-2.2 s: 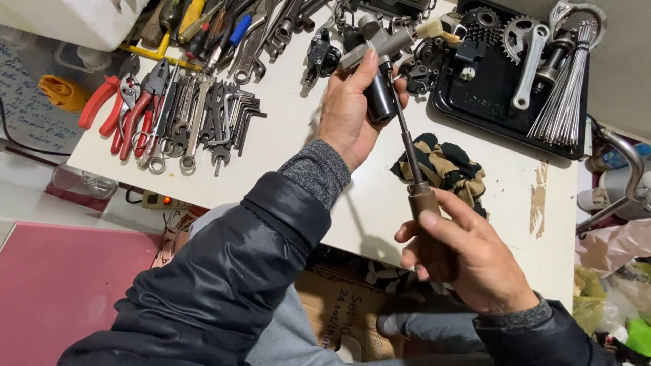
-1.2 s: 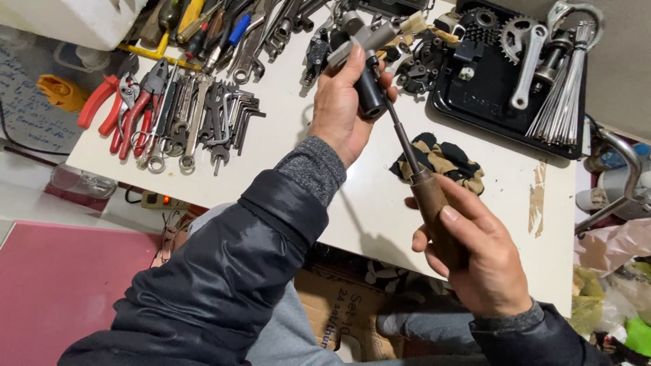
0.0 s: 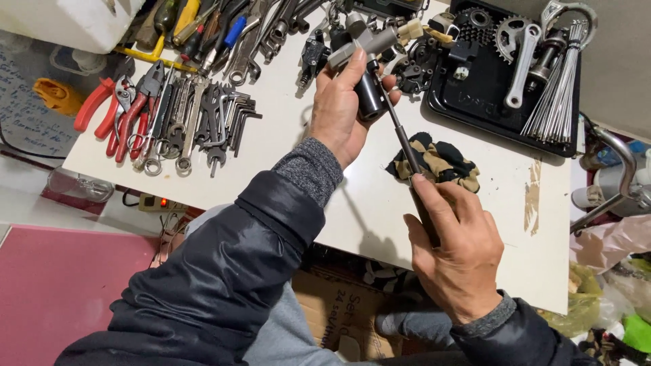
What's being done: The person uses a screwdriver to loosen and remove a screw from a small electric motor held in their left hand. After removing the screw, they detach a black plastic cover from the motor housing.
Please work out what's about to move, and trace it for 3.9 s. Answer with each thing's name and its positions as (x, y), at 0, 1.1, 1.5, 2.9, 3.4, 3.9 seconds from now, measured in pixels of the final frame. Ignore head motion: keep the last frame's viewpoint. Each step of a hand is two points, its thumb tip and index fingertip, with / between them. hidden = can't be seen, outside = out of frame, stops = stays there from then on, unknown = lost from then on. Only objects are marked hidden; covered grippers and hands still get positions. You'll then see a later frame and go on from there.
small silver motor with cable: (361, 48) (350, 50) (349, 55) (369, 83) (368, 84) (360, 80)
black plastic cylindrical cover: (369, 96) (358, 94) (357, 99) (375, 121) (374, 121) (366, 118)
left hand: (360, 52)/(354, 61) (346, 51)/(361, 50) (346, 55)/(363, 55) (375, 79)/(341, 87) (376, 78)/(343, 86) (368, 74)/(337, 82)
right hand: (413, 214)/(422, 176) (410, 199)/(421, 168) (416, 192)/(427, 166) (380, 107)/(385, 107) (384, 110)/(386, 109) (379, 115)/(383, 114)

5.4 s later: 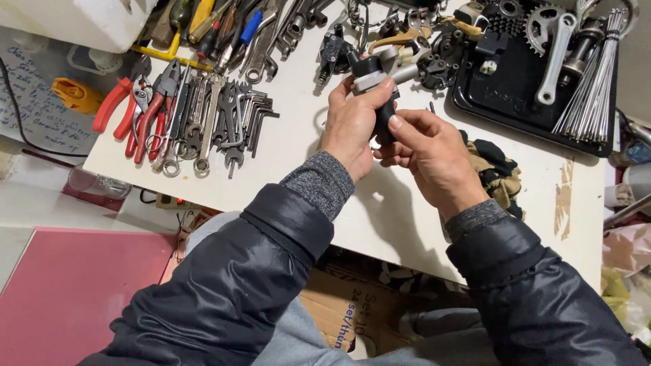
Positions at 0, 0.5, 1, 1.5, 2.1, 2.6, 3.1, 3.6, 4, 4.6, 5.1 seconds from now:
small silver motor with cable: (374, 80) (352, 68) (349, 68) (368, 70) (419, 93) (419, 83) (430, 99) (425, 90) (423, 75) (410, 80) (421, 74)
black plastic cylindrical cover: (386, 120) (395, 119) (412, 133) (418, 141) stops
left hand: (395, 78)/(353, 81) (366, 68)/(348, 74) (361, 63)/(349, 66) (383, 62)/(362, 72) (438, 114)/(425, 78) (403, 83)/(403, 67) (404, 66)/(400, 81) (430, 78)/(455, 106) (418, 68)/(417, 87) (418, 73)/(421, 71) (417, 71)/(426, 74)
right hand: (390, 116)/(389, 115) (406, 125)/(407, 111) (410, 138)/(421, 120) (418, 117)/(436, 99) (453, 110)/(447, 96) (513, 89)/(515, 81) (481, 108)/(479, 96) (469, 107)/(464, 97) (477, 111)/(457, 107) (440, 127)/(431, 123) (463, 105)/(433, 110)

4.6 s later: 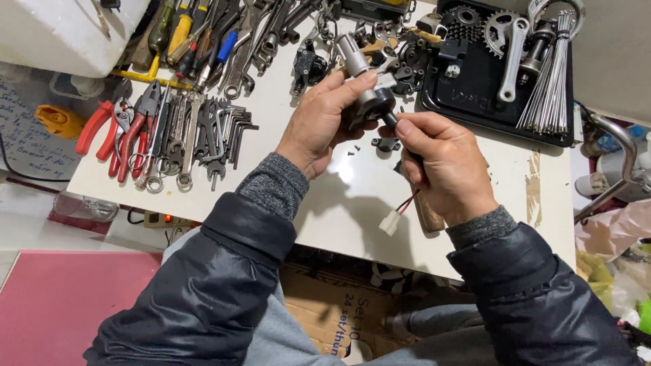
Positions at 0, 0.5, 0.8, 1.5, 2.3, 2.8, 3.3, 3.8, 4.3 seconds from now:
wooden-handled screwdriver: (420, 188) (420, 188) (420, 188) (420, 188) (420, 188) (413, 174) (489, 157) (412, 206) (413, 202)
small silver motor with cable: (368, 84) (376, 78) (381, 81) (382, 97) (335, 88) (354, 95) (352, 96) (358, 93) (362, 94)
left hand: (371, 77)/(377, 75) (370, 75)/(381, 78) (375, 84)/(386, 72) (386, 82)/(397, 96) (325, 61)/(340, 77) (335, 62)/(351, 69) (337, 51)/(343, 65) (345, 55)/(352, 59) (352, 59)/(364, 61)
right hand: (400, 125)/(393, 122) (416, 104)/(392, 110) (406, 115)/(398, 122) (381, 128)/(397, 120) (414, 177)/(433, 180) (410, 196)/(434, 177) (499, 169)/(511, 155) (425, 245)/(428, 210) (423, 242)/(425, 210)

